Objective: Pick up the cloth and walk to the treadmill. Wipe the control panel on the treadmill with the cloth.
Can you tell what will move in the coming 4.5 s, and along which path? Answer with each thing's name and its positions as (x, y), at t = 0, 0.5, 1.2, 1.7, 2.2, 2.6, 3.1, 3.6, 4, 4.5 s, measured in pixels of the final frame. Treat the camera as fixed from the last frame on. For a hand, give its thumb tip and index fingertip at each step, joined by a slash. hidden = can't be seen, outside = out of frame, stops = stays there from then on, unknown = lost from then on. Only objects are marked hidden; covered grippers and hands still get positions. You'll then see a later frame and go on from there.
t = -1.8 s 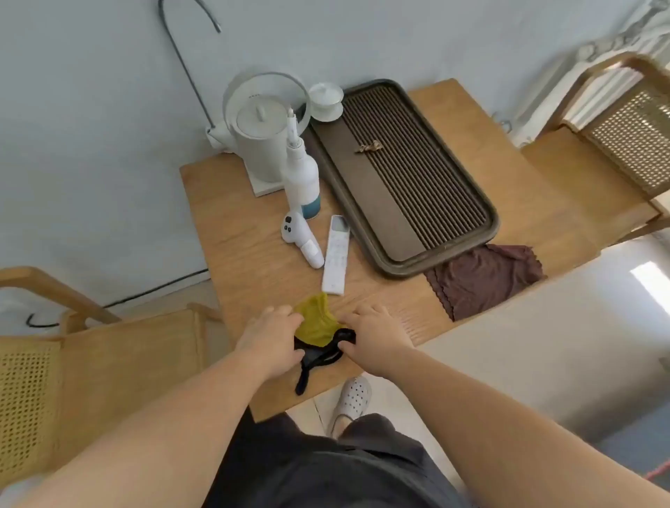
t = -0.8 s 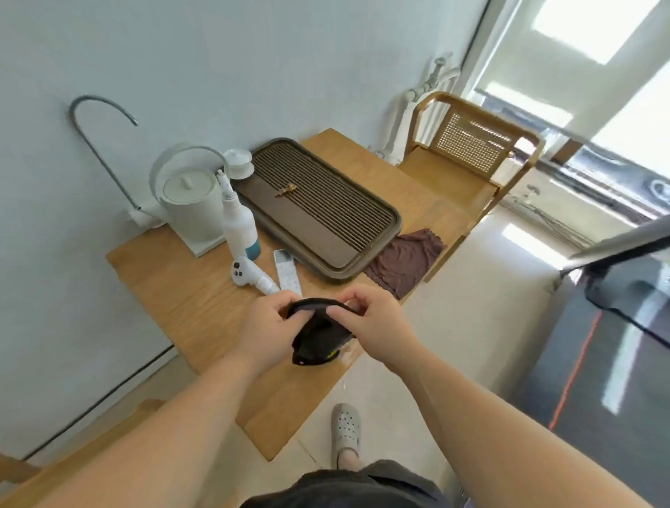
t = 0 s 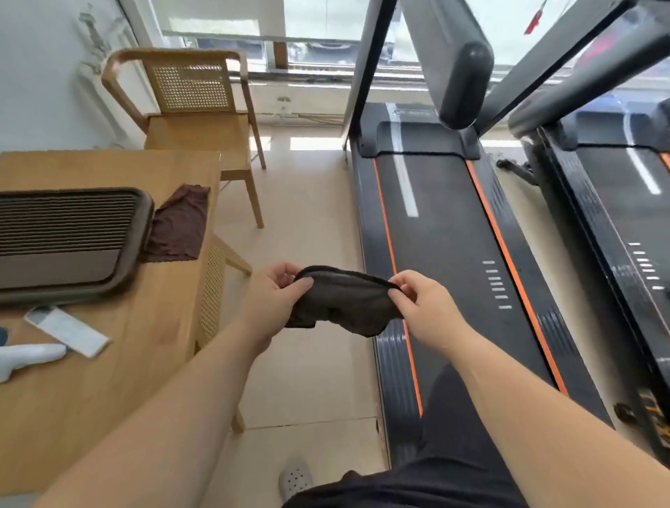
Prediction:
gray and yellow cloth: (343, 301) (549, 218) (630, 31) outside outside outside outside outside outside outside
left hand: (309, 281)/(308, 283) (513, 208)/(519, 211) (586, 8)/(594, 4) outside outside outside outside outside outside outside
right hand: (392, 291)/(386, 293) (574, 210)/(576, 208) (660, 26)/(659, 7) outside outside outside outside outside outside outside

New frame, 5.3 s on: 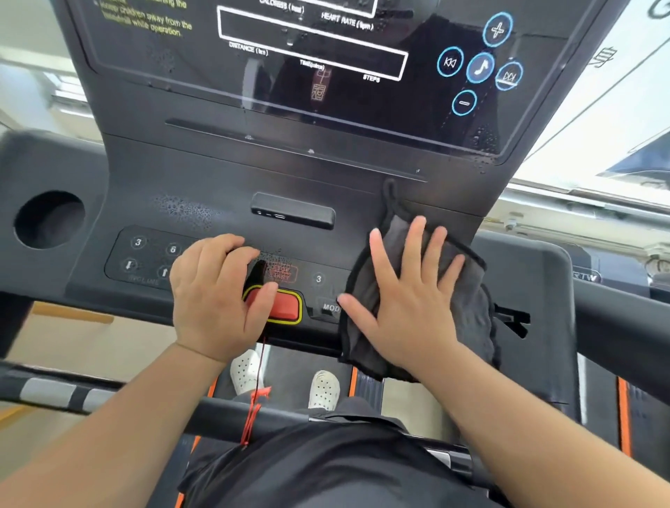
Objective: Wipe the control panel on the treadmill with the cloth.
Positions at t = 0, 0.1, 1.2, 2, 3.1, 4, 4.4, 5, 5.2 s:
gray and yellow cloth: (419, 295) (409, 285) (384, 309) (414, 311) (389, 306) (411, 320) (305, 305) (268, 298) (253, 312)
left hand: (269, 271)/(247, 253) (269, 271)/(248, 253) (263, 272)/(248, 253) (264, 273)/(251, 255) (267, 270)/(251, 256) (180, 279)/(176, 252) (138, 276)/(121, 217) (144, 288)/(120, 211) (137, 286)/(114, 207)
right hand: (342, 295)/(376, 236) (328, 293)/(354, 227) (343, 358)/(327, 282) (356, 353)/(358, 277) (321, 317)/(345, 249) (340, 311)/(414, 262) (235, 271)/(307, 235) (190, 280)/(250, 235) (185, 328)/(217, 265)

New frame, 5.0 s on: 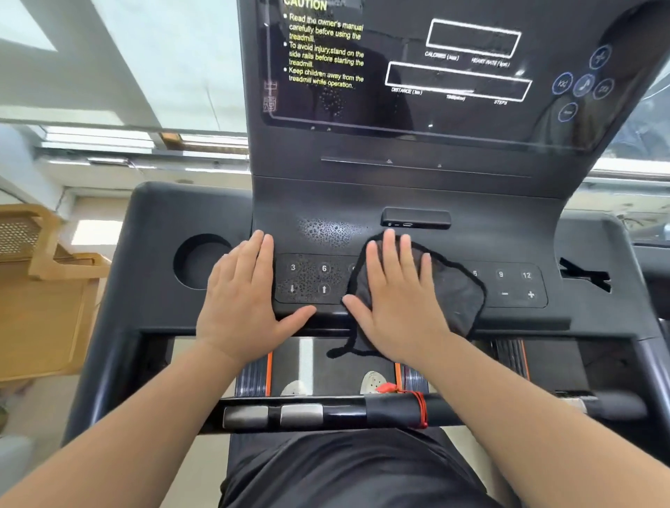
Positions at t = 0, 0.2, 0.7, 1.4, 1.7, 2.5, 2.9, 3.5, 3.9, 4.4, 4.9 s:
gray and yellow cloth: (417, 295) (409, 310) (379, 287) (349, 273) (339, 280) (339, 285) (334, 277) (379, 291) (301, 280) (352, 270) (391, 275)
left hand: (310, 307)/(265, 243) (307, 306)/(261, 241) (246, 317)/(193, 240) (241, 310)/(186, 230) (232, 296)/(189, 232) (225, 293)/(196, 238) (220, 294)/(197, 240) (220, 288)/(200, 236) (225, 288)/(201, 237) (226, 283)/(198, 237) (214, 264)/(181, 230)
right hand: (348, 293)/(376, 247) (353, 335)/(355, 277) (292, 295)/(326, 240) (283, 263)/(319, 218) (298, 323)/(282, 269) (306, 346)/(284, 292) (284, 262)/(333, 219) (324, 304)/(366, 258) (235, 295)/(240, 240) (281, 271)/(304, 219) (334, 293)/(336, 233)

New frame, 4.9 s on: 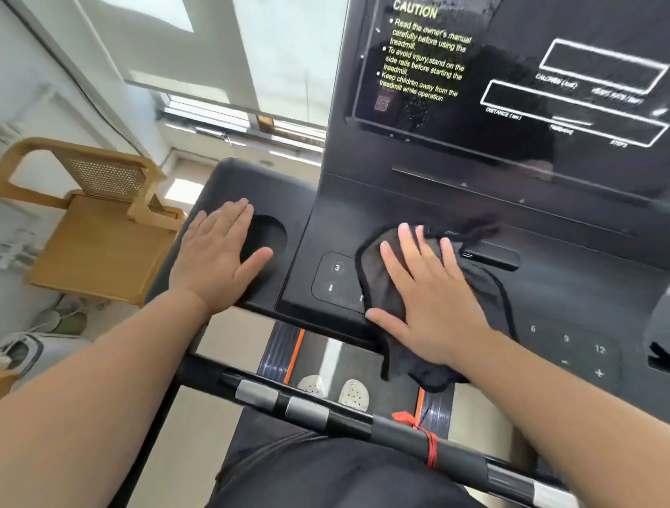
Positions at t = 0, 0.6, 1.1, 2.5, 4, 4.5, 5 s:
gray and yellow cloth: (434, 304) (411, 299) (359, 307) (362, 221) (493, 75) (446, 79) outside
left hand: (266, 245)/(247, 207) (260, 238)/(247, 205) (248, 237)/(249, 213) (296, 126)/(298, 97) (306, 36)/(343, 51) outside outside
right hand: (369, 304)/(388, 245) (355, 312)/(353, 252) (311, 336)/(304, 277) (310, 206)/(335, 136) (420, 48)/outside (378, 90)/outside outside

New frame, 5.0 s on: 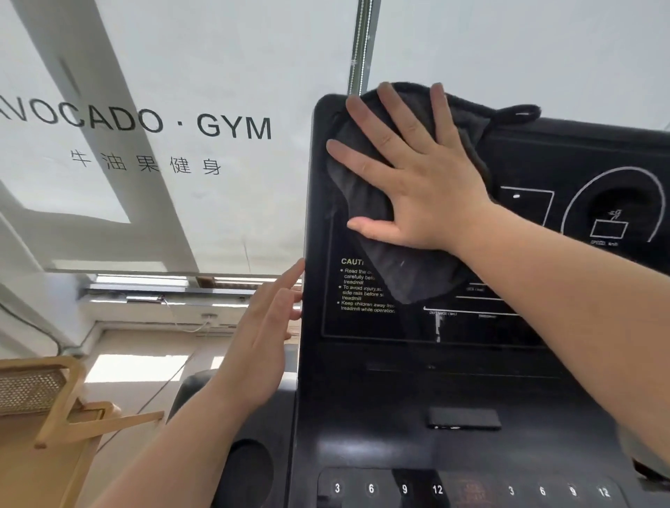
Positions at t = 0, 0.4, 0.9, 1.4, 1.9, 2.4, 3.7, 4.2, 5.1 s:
gray and yellow cloth: (414, 189) (395, 296) (404, 190) (409, 304) (369, 224) (419, 206) (467, 291) (402, 242) (483, 358)
left hand: (282, 288)/(306, 257) (276, 290)/(305, 259) (275, 290)/(305, 256) (280, 295)/(309, 263) (290, 303)/(310, 264) (289, 301)/(311, 264) (299, 306)/(311, 264) (297, 310)/(313, 267) (314, 353)/(310, 309)
right hand: (351, 213)/(338, 134) (342, 315)/(328, 250) (334, 189)/(354, 98) (360, 308)/(356, 244) (310, 218)/(328, 137) (347, 191)/(401, 108) (405, 285)/(423, 219) (348, 232)/(360, 164) (431, 349)/(462, 295)

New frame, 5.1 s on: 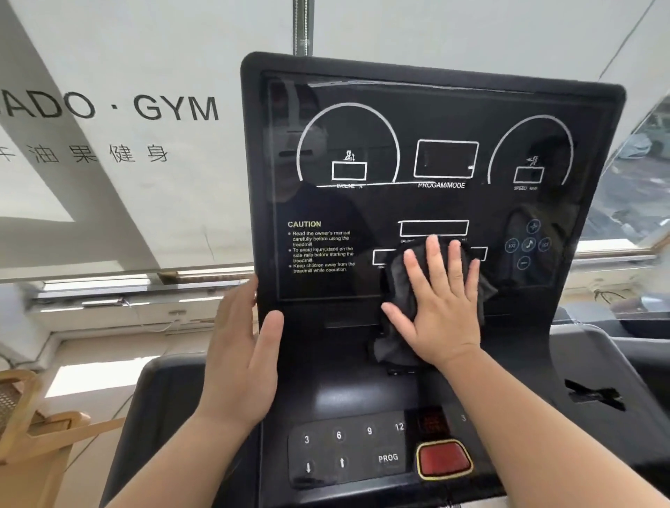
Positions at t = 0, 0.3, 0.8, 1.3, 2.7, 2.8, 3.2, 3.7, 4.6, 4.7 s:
gray and yellow cloth: (431, 304) (389, 317) (470, 292) (464, 187) (457, 189) (437, 249) (489, 306) (458, 336) (423, 354) (434, 359)
left hand: (267, 311)/(263, 274) (320, 334)/(280, 289) (378, 322)/(341, 282) (394, 319)/(346, 276) (376, 332)/(344, 278) (376, 333)/(343, 279) (374, 333)/(344, 277) (388, 376)/(350, 336) (369, 379)/(341, 329) (375, 381)/(347, 331)
right hand: (386, 303)/(409, 248) (336, 300)/(376, 249) (417, 292)/(447, 228) (404, 206)/(419, 120) (402, 200)/(411, 123) (391, 267)/(381, 203) (460, 322)/(436, 290) (408, 356)/(397, 307) (382, 364)/(380, 316) (413, 357)/(414, 316)

